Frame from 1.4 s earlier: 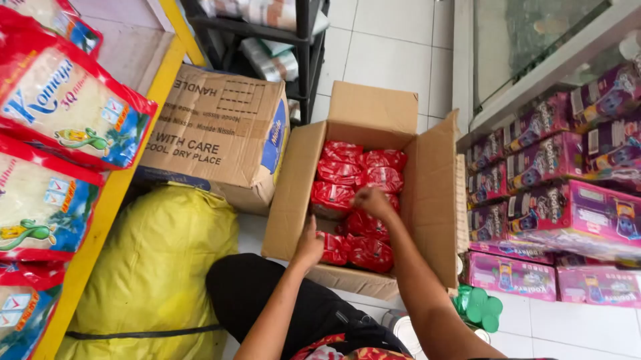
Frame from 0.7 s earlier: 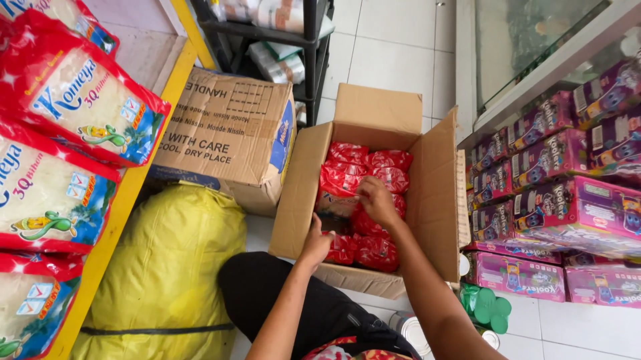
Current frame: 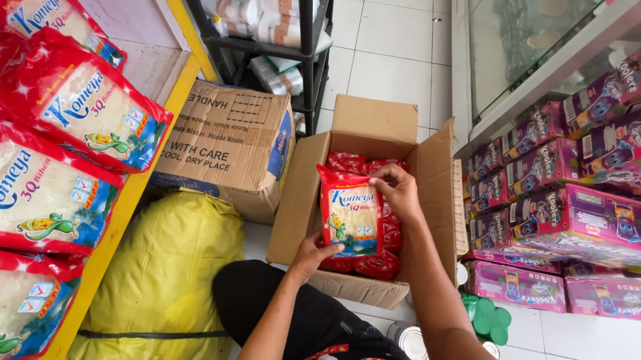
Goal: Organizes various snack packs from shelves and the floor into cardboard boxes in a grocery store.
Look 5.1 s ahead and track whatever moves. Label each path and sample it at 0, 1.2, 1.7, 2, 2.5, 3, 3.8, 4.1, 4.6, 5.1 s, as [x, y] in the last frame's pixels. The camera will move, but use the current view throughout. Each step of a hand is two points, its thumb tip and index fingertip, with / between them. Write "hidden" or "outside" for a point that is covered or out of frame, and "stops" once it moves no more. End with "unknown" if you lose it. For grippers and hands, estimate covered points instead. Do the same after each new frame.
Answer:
red Komeya noodle pack: [352, 213] [248, 84] [164, 25] [124, 30] [91, 32] [112, 44] stops
red Komeya noodle pack: [338, 263] [338, 263] [338, 263] [338, 263] [338, 263] [338, 263] [338, 263] [347, 256] [345, 261] [349, 251]
left hand: [341, 247]/[338, 232] [220, 132]/[190, 106] [201, 79]/[144, 70] [190, 77]/[135, 77] [173, 60]/[137, 75] [232, 125]/[210, 109] [333, 242]/[333, 229] [340, 238]/[330, 224] [347, 251]/[327, 223] [342, 260]/[321, 223]
right hand: [373, 180]/[376, 178] [259, 104]/[259, 84] [185, 46]/[183, 30] [154, 51]/[152, 24] [143, 67]/[137, 60] [171, 69]/[168, 50] [366, 220]/[369, 216] [352, 255]/[351, 241] [364, 248]/[355, 243] [372, 215]/[361, 221]

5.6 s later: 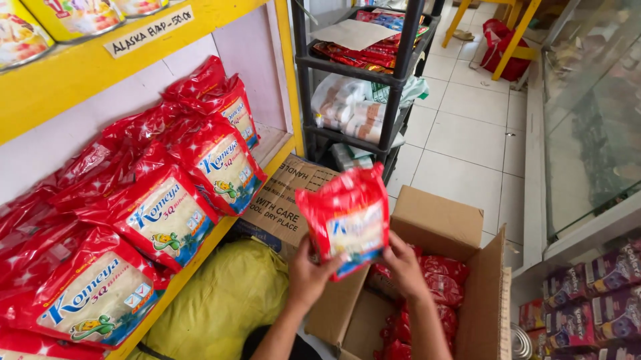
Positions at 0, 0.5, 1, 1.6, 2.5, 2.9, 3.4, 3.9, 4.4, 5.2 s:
red Komeya noodle pack: [348, 222] [305, 135] [262, 127] [257, 128] [256, 123] [258, 130] stops
red Komeya noodle pack: [416, 357] [416, 357] [416, 357] [416, 357] [416, 357] [416, 357] [416, 357] [398, 339] [368, 301] [308, 309]
left hand: [344, 256]/[327, 232] [292, 177]/[269, 156] [286, 177]/[259, 167] [269, 192]/[260, 173] [257, 206]/[257, 189] [286, 230]/[278, 209] [375, 333]/[372, 331] [371, 338]/[364, 340] [358, 338]/[332, 288] [307, 311]/[299, 288]
right hand: [384, 247]/[376, 229] [318, 158]/[315, 146] [291, 141]/[285, 135] [283, 139]/[284, 132] [257, 162]/[261, 142] [275, 206]/[278, 187] [423, 283]/[425, 285] [384, 340]/[388, 334] [391, 265]/[387, 274] [364, 306]/[334, 299]

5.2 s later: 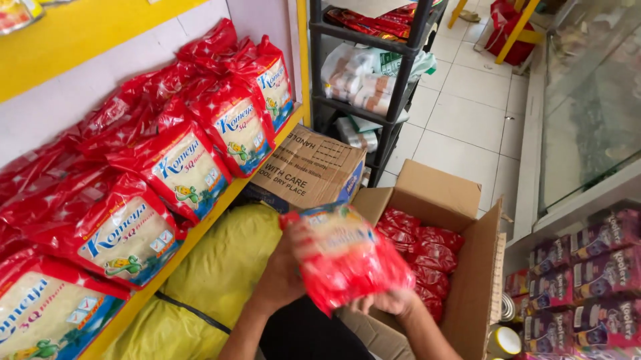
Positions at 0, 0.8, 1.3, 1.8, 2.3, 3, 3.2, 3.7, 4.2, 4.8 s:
red Komeya noodle pack: [347, 257] [298, 245] [302, 270] [265, 129] [235, 31] [224, 40] [225, 39] [219, 33] hidden hidden
red Komeya noodle pack: [429, 302] [429, 302] [429, 302] [429, 302] [429, 302] [429, 302] [429, 302] [429, 302] [429, 302] [401, 300]
left hand: [324, 273]/[318, 249] [277, 282]/[269, 254] [287, 276]/[269, 241] [278, 165]/[266, 145] [229, 48]/[218, 43] [224, 55]/[196, 33] [224, 57]/[196, 36] [224, 62]/[209, 48] [373, 286]/[373, 285] [371, 295]/[371, 287]
right hand: [378, 272]/[347, 265] [300, 286]/[302, 250] [341, 284]/[337, 233] [306, 158]/[305, 146] [253, 41]/[258, 31] [237, 49]/[241, 21] [242, 52]/[246, 35] [302, 98]/[302, 86] [430, 240]/[428, 253] [402, 296]/[401, 288]

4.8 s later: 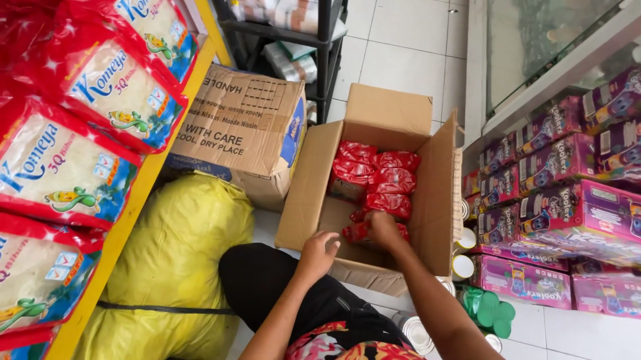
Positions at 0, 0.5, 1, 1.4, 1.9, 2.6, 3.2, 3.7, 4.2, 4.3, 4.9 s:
red Komeya noodle pack: [369, 234] [339, 212] [258, 148] [136, 20] outside outside outside stops
red Komeya noodle pack: [388, 204] [388, 204] [388, 204] [388, 204] [388, 204] [388, 204] [388, 204] [388, 204] [380, 209] [380, 210] [358, 221]
left hand: [338, 244]/[337, 235] [342, 235]/[319, 201] [249, 191]/[250, 183] [147, 67]/[152, 62] outside outside [251, 114]/[249, 114] [347, 250]/[345, 251] [349, 244]/[347, 244] [349, 243]/[346, 243] [362, 246]/[338, 208]
right hand: [369, 231]/[367, 224] [345, 201]/[325, 196] [313, 162]/[299, 151] [216, 29]/[199, 35] outside outside [294, 94]/[297, 112] [394, 184]/[395, 178] [375, 214]/[376, 202] [376, 214]/[377, 204] [364, 210]/[365, 205]

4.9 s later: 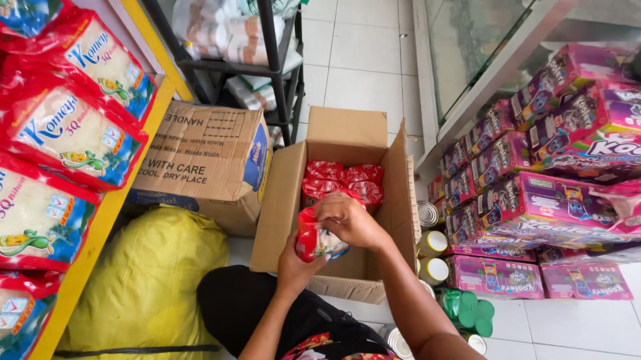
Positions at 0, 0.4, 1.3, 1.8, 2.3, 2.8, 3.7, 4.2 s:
red Komeya noodle pack: [322, 236] [281, 266] [189, 329] [76, 217] outside outside outside outside
left hand: [329, 260]/[303, 225] [279, 294]/[264, 265] outside/[190, 333] [52, 267]/[69, 244] outside outside outside [301, 264]/[300, 263]
right hand: [322, 224]/[321, 220] [309, 206]/[302, 197] [181, 239]/[171, 242] [172, 215]/[171, 211] outside outside [125, 126]/[112, 114] [366, 184]/[367, 177]

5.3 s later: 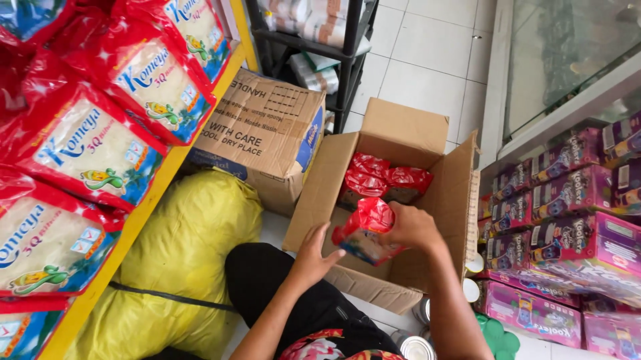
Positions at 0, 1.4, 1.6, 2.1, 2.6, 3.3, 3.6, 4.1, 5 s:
red Komeya noodle pack: [369, 231] [103, 31] outside outside outside stops
red Komeya noodle pack: [363, 186] [363, 186] [363, 186] [363, 186] [363, 186] [363, 186] [363, 186] [363, 186] [367, 222]
left hand: [341, 253]/[328, 223] [59, 55]/[103, 70] [60, 35]/[54, 15] [56, 17]/outside [65, 24]/outside [94, 68]/outside [279, 179]/[267, 161] [356, 266]/[348, 267] [344, 259]/[340, 257]
right hand: [381, 242]/[388, 212] [148, 33]/[141, 29] outside outside [185, 122]/[197, 80] [193, 145]/[197, 111] [256, 177]/[252, 162] [386, 202]/[397, 193] [369, 228]/[380, 205]

